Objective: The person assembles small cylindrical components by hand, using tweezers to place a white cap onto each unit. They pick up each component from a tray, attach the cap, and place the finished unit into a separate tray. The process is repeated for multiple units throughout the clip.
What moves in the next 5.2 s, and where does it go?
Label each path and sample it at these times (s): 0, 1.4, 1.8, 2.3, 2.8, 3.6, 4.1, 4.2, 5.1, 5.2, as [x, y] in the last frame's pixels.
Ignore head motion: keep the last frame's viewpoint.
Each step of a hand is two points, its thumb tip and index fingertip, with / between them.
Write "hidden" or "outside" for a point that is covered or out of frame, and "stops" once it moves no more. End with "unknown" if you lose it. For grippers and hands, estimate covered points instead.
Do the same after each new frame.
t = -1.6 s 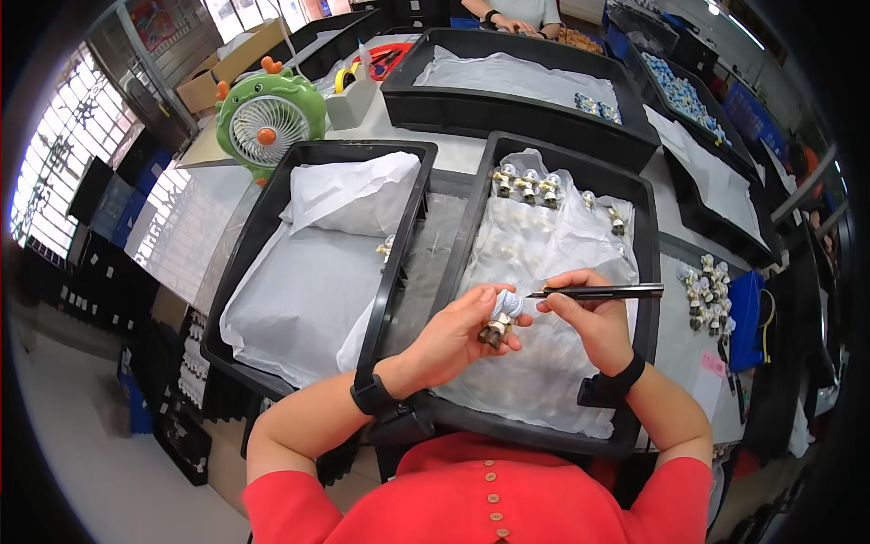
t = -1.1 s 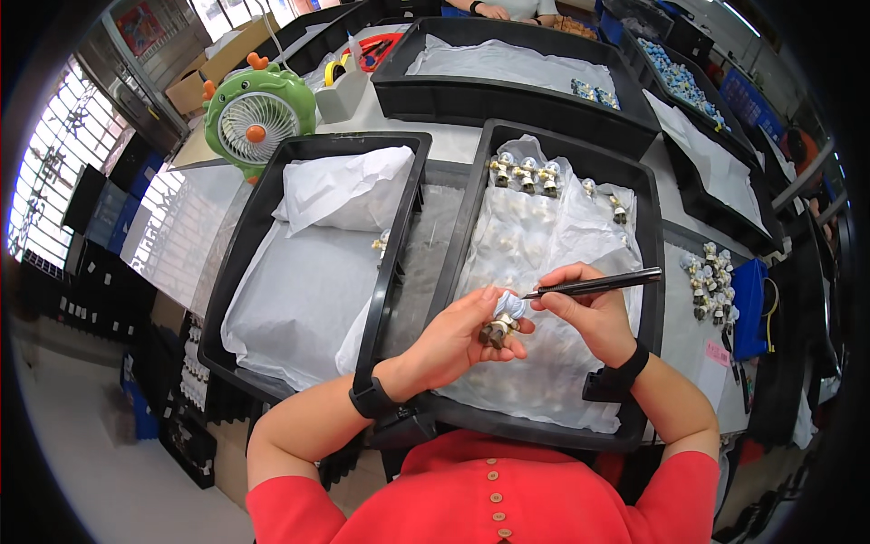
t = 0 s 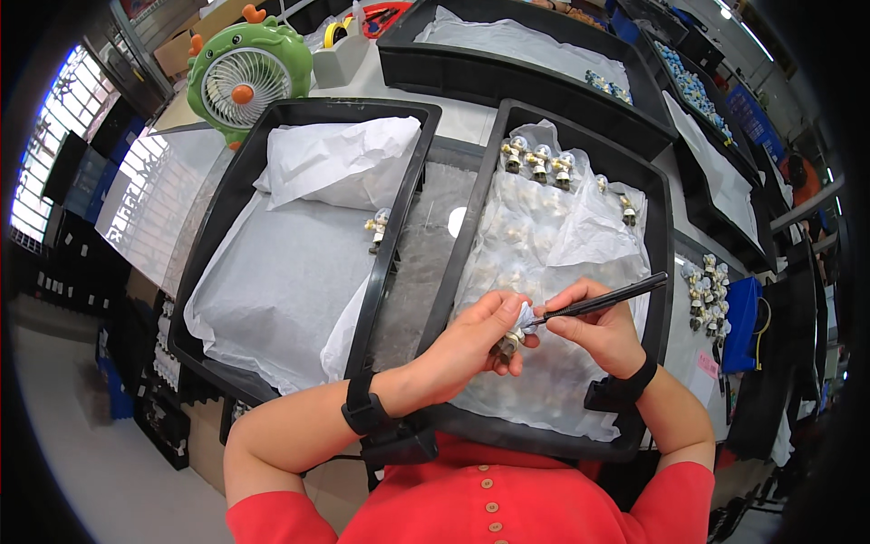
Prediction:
black craft knife: [602, 301] [599, 363] [595, 373] [596, 371] [595, 366] [617, 319] [617, 310] [618, 311] [626, 344] [598, 343]
small white-haired figurine: [514, 330] [523, 339] [522, 342] [521, 346] [521, 347] [507, 315] [508, 316] [509, 316] [517, 311] [509, 314]
left hand: [513, 292]/[533, 308] [520, 282]/[546, 329] [519, 282]/[544, 336] [520, 283]/[540, 343] [519, 283]/[541, 342] [496, 275]/[526, 291] [496, 282]/[521, 283] [496, 283]/[523, 287] [501, 273]/[516, 288] [492, 272]/[510, 285]
right hand: [551, 323]/[553, 307] [548, 361]/[555, 347] [544, 363]/[550, 352] [544, 367]/[550, 356] [545, 364]/[551, 350] [562, 320]/[567, 302] [557, 313]/[561, 298] [556, 314]/[560, 298] [555, 324]/[570, 305] [532, 341]/[554, 311]

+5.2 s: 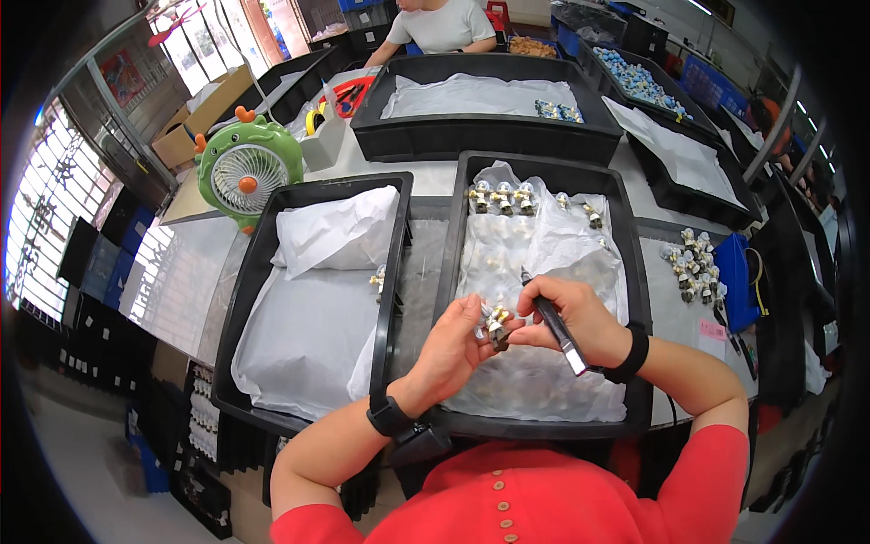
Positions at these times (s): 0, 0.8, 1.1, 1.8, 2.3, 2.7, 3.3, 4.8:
black craft knife: [553, 321] [551, 331] [588, 327] [673, 296] [673, 319] stops
small white-haired figurine: [493, 325] [507, 319] [546, 299] [673, 255] stops
small white-haired figurine: [525, 197] [525, 197] [525, 197] [525, 197] [525, 197] [525, 197] [535, 197] [477, 287]
left hand: [472, 294]/[491, 303] [481, 304]/[494, 306] [492, 307]/[505, 307] [495, 319]/[507, 321] [505, 332]/[513, 327] [510, 334]/[517, 330] [522, 332]/[528, 330] [490, 309]/[472, 262]
right hand: [515, 341]/[529, 313] [521, 339]/[527, 309] [557, 324]/[560, 300] [676, 278]/[671, 271] [672, 303]/[666, 303] [586, 203]/[577, 198] [536, 217]/[531, 181] [491, 324]/[485, 239]

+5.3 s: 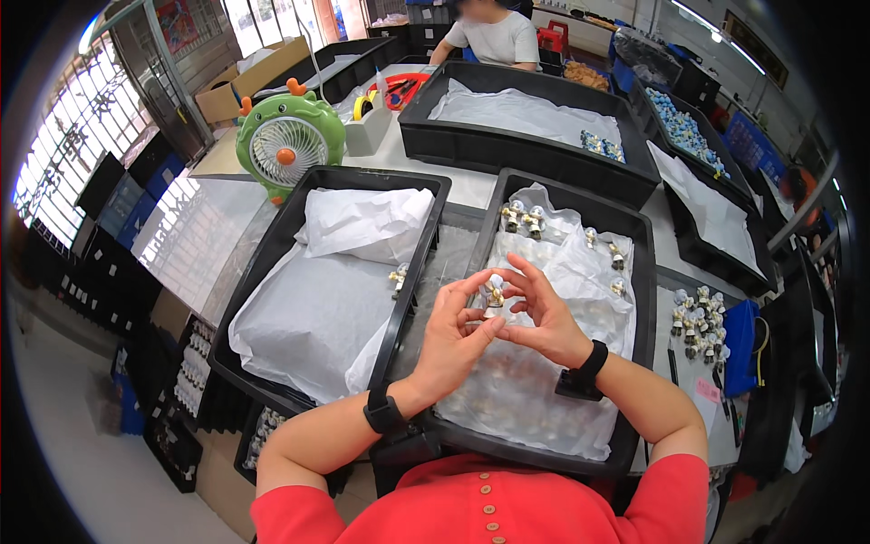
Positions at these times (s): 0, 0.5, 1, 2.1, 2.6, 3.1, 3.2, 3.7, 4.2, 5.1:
small white-haired figurine: [495, 292] [499, 288] [497, 288] [501, 320] [496, 324] [494, 319] [494, 320] [496, 317] [502, 316] [390, 267]
left hand: [500, 323]/[487, 271] [497, 314]/[487, 264] [498, 313]/[487, 265] [490, 309]/[505, 295] [477, 294]/[518, 299] [473, 291]/[513, 294] [473, 291]/[513, 294] [473, 290]/[514, 293] [506, 328]/[511, 295] [393, 275]/[386, 267]
right hand: [501, 333]/[512, 255] [504, 320]/[519, 249] [502, 321]/[520, 248] [500, 350]/[509, 280] [493, 358]/[506, 270] [494, 362]/[497, 279] [495, 363]/[496, 280] [497, 353]/[496, 284] [499, 341]/[502, 284] [513, 322]/[508, 279]

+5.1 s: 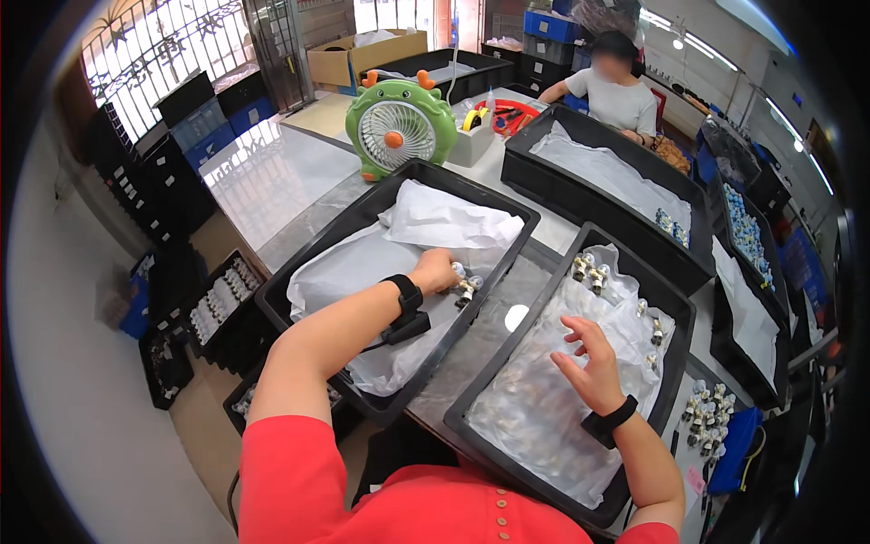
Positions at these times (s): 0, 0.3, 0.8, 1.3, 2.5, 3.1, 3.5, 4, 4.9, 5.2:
small white-haired figurine: [598, 277] [598, 277] [601, 279] [600, 283] [560, 330] stops
left hand: [458, 284]/[453, 274] [458, 279]/[452, 269] [502, 309]/[511, 291] [550, 345]/[557, 318] [553, 328]/[560, 306] [556, 346]/[565, 302] [548, 316]/[564, 303] [548, 313]/[562, 311] [547, 312]/[554, 304] [546, 315]/[563, 305]
right hand: [558, 359]/[566, 320] [556, 359]/[561, 327] [594, 288]/[615, 270] [586, 304]/[599, 267] [565, 338]/[566, 318] [556, 352]/[571, 338] [561, 350]/[576, 312] [555, 359]/[569, 313] [554, 356]/[585, 323] [549, 362]/[577, 325]

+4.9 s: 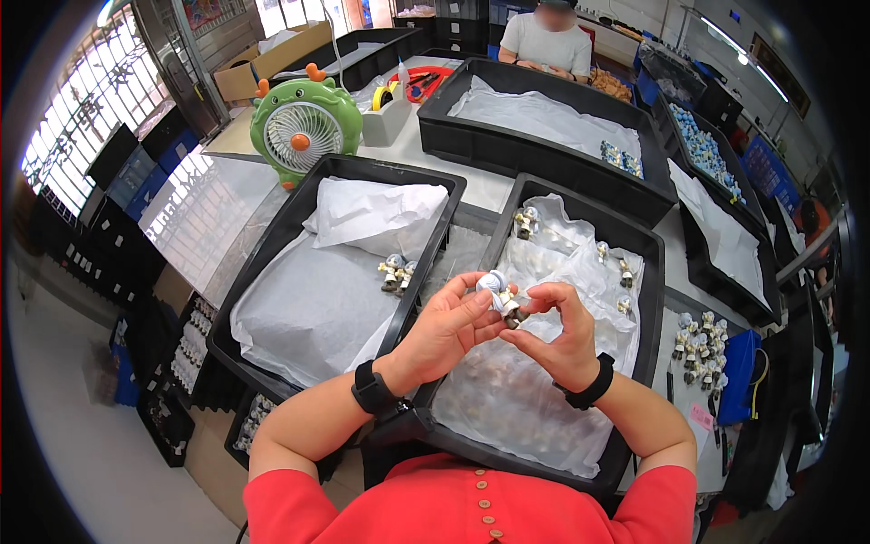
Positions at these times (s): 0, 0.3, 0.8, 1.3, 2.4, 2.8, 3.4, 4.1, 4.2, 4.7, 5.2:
small white-haired figurine: [502, 298] [506, 302] [486, 284] [374, 266] stops
small white-haired figurine: [525, 222] [525, 222] [525, 222] [525, 222] [533, 224] [516, 279] [505, 292] [508, 299] stops
left hand: [485, 290]/[495, 276] [486, 293]/[506, 274] [475, 277]/[483, 260] [369, 266]/[365, 253] [400, 246]/[402, 225] [521, 309]/[508, 250] [504, 297]/[499, 262] [491, 289]/[499, 271] [493, 290]/[500, 274] [508, 309]/[523, 270] [498, 294]/[519, 272]
right hand: [507, 334]/[533, 291] [503, 341]/[523, 296] [507, 342]/[516, 293] [515, 323]/[516, 296] [529, 245]/[539, 208] [514, 312]/[522, 253] [507, 336]/[512, 264] [506, 334]/[515, 270] [508, 331]/[515, 274] [507, 330]/[523, 265] [500, 340]/[517, 267]

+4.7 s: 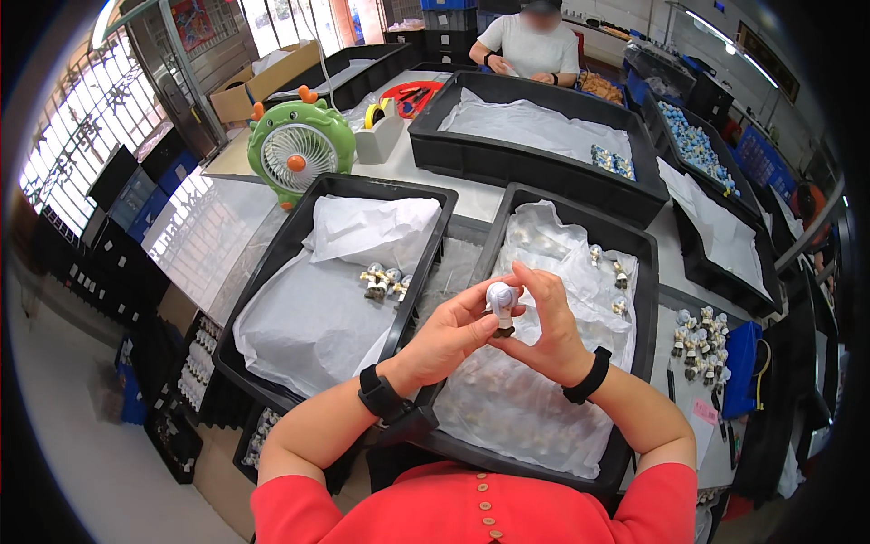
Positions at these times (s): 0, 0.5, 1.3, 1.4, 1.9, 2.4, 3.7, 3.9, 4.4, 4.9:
small white-haired figurine: [502, 306] [500, 305] [485, 294] [481, 294] [434, 263] [364, 271] [352, 274] stops
small white-haired figurine: [595, 254] [595, 254] [595, 254] [595, 254] [595, 254] [595, 254] [595, 254] [591, 250] [593, 253] [522, 298]
white tissue paper sheet: [589, 291] [589, 291] [589, 291] [589, 291] [589, 291] [589, 291] [589, 291] [589, 291] [589, 291] [510, 287]
left hand: [498, 315]/[513, 277] [488, 301]/[509, 279] [480, 297]/[481, 275] [479, 298]/[480, 274] [443, 267]/[447, 248] [365, 268]/[354, 260] [416, 312]/[407, 304] [438, 347]/[436, 333] [495, 380]/[498, 366] [507, 313]/[506, 274]
right hand: [500, 336]/[510, 272] [494, 346]/[506, 275] [504, 327]/[520, 303] [503, 325]/[518, 302] [509, 316]/[512, 296] [514, 310]/[511, 291] [617, 266]/[612, 249] [597, 266]/[592, 247] [592, 263]/[593, 244] [543, 299]/[544, 239]

